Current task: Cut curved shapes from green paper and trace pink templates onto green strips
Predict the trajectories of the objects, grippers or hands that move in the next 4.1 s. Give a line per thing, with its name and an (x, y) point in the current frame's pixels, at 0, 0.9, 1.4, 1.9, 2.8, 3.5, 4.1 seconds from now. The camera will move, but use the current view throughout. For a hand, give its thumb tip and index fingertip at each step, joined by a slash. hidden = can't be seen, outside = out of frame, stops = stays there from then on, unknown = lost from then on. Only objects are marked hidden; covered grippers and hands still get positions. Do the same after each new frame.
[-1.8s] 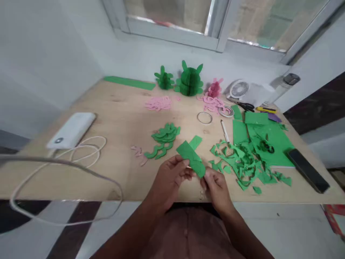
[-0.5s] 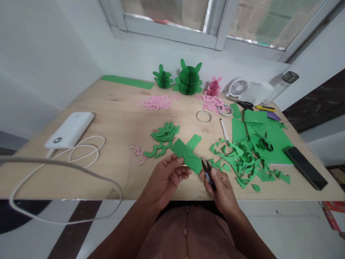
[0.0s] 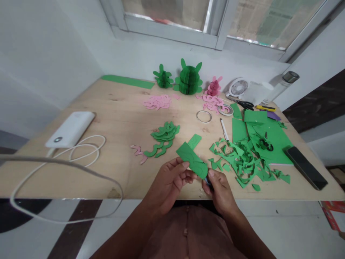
left hand: (192, 164)/(189, 165) (198, 168)/(195, 172) (196, 167)/(194, 175) (196, 168)/(194, 175) (199, 167)/(195, 176) (199, 166)/(197, 171) (201, 165)/(199, 171)
right hand: (209, 170)/(208, 190) (201, 168)/(204, 187) (201, 169)/(203, 187) (200, 174)/(193, 178) (202, 171)/(197, 180) (204, 167)/(207, 186) (204, 168)/(207, 185)

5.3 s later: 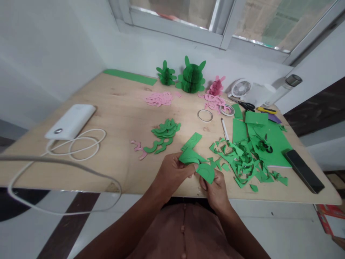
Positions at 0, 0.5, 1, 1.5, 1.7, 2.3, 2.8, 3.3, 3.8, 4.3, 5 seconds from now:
folded green paper piece with traced curves: (197, 163) (196, 163) (197, 165) (197, 165) (197, 165) (195, 168) (195, 169) (193, 170) (192, 171) stops
left hand: (198, 166)/(192, 172) (196, 165)/(192, 170) (197, 163)/(195, 168) (197, 162)/(195, 166) (197, 162)/(196, 165) (197, 161)/(194, 165) (198, 162)/(194, 167) (197, 161)/(190, 167) (197, 164)/(192, 168) (195, 162)/(190, 166) (195, 162)/(190, 164)
right hand: (202, 168)/(207, 188) (199, 170)/(203, 185) (200, 170)/(199, 184) (203, 168)/(196, 183) (202, 168)/(195, 183) (203, 168)/(205, 185) (202, 168)/(204, 184) (202, 169)/(202, 185) (202, 169)/(201, 186) (201, 169)/(195, 182) (202, 169)/(195, 181)

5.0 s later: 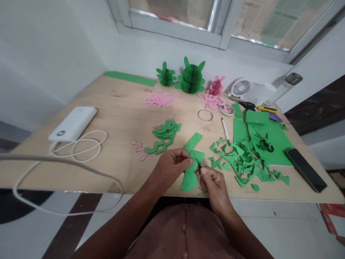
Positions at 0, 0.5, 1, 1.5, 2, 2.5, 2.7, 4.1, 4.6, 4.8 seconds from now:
folded green paper piece with traced curves: (191, 171) (192, 172) (193, 171) (196, 172) (199, 173) (202, 172) (203, 172) (202, 174) (196, 174) (194, 176)
left hand: (195, 162)/(190, 164) (196, 161)/(191, 165) (196, 160)/(192, 163) (195, 159)/(192, 163) (198, 159)/(195, 165) (199, 160)/(196, 165) (200, 160)/(197, 164) (199, 160)/(198, 164) (197, 160)/(195, 161) (197, 160)/(195, 162)
right hand: (202, 169)/(196, 180) (201, 169)/(195, 180) (202, 169)/(196, 180) (201, 168)/(199, 183) (204, 167)/(200, 182) (204, 166)/(192, 175) (203, 166)/(192, 172) (204, 167)/(194, 176) (203, 168)/(202, 183) (203, 168)/(204, 184)

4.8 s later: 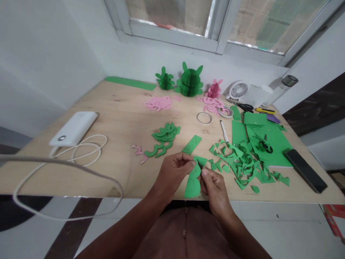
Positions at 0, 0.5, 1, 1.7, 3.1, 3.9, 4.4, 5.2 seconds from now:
folded green paper piece with traced curves: (194, 178) (193, 180) (191, 181) (191, 180) (192, 170) (196, 169) (194, 174) (186, 158)
small black thread snips: (201, 168) (201, 169) (201, 170) (201, 170) (204, 172) (210, 168) (217, 161) (207, 168)
left hand: (196, 163)/(194, 165) (197, 165)/(194, 166) (197, 166)/(194, 168) (197, 164)/(195, 167) (192, 156)/(190, 160) (199, 172)/(195, 172) (195, 177)/(194, 177) (188, 159)/(186, 158)
right hand: (203, 170)/(204, 187) (203, 170)/(204, 188) (202, 170)/(200, 186) (203, 170)/(203, 188) (205, 170)/(199, 181) (200, 169)/(201, 175) (206, 164)/(206, 166) (199, 168)/(198, 173)

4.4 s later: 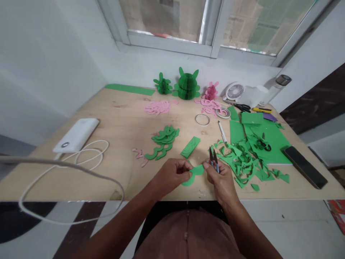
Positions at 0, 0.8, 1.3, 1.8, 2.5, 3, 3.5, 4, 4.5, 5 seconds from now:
folded green paper piece with traced curves: (193, 173) (184, 159) (188, 168) (185, 165) (188, 163) (188, 163) (188, 163) (188, 163) (192, 163) (192, 161)
small black thread snips: (215, 160) (206, 167) (207, 159) (204, 165) (200, 166) (200, 167) (200, 167) (204, 165) (209, 159) (209, 161)
left hand: (194, 176)/(193, 177) (186, 159)/(185, 158) (195, 168)/(191, 170) (191, 164)/(189, 167) (191, 165)/(189, 169) (191, 166)/(189, 171) (191, 165)/(189, 170) (191, 166)/(188, 170) (191, 167)/(190, 169) (191, 164)/(189, 168)
right hand: (204, 163)/(204, 166) (197, 168)/(198, 173) (198, 160)/(198, 167) (205, 161)/(196, 167) (202, 166)/(195, 177) (202, 166)/(196, 179) (202, 166)/(195, 177) (205, 163)/(199, 171) (199, 163)/(201, 167) (202, 164)/(204, 169)

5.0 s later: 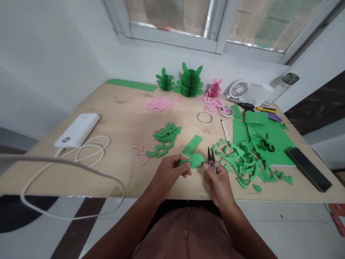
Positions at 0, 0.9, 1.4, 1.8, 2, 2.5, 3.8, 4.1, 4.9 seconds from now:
small black thread snips: (212, 160) (206, 175) (205, 171) stops
right hand: (204, 164)/(207, 169) (207, 167)/(198, 175) (207, 165)/(197, 173) (206, 164)/(197, 173) (206, 164)/(198, 174) (206, 164)/(198, 175) (207, 164)/(199, 173) (207, 164)/(198, 173) (205, 165)/(199, 177)

